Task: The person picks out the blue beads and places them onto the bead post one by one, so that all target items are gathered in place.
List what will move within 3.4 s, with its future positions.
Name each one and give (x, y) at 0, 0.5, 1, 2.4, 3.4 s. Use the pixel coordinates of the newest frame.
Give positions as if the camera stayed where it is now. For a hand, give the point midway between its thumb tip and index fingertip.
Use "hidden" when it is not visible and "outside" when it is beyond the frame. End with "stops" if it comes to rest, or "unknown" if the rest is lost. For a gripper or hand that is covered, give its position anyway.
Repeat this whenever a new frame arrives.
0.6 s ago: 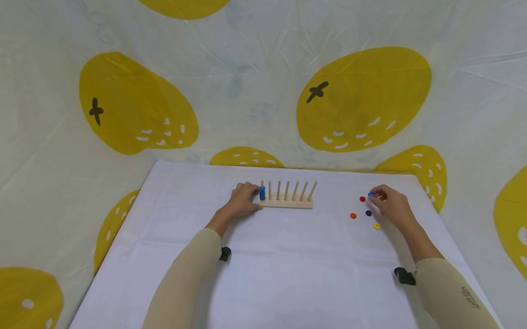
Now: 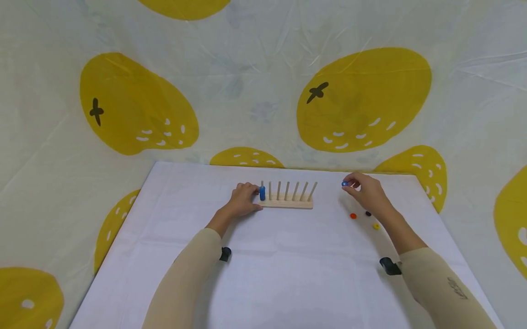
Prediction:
blue bead: (345, 184) (316, 177) (282, 179) (263, 181) (262, 187)
right hand: (350, 187) (320, 180) (287, 181) (267, 184) (274, 180)

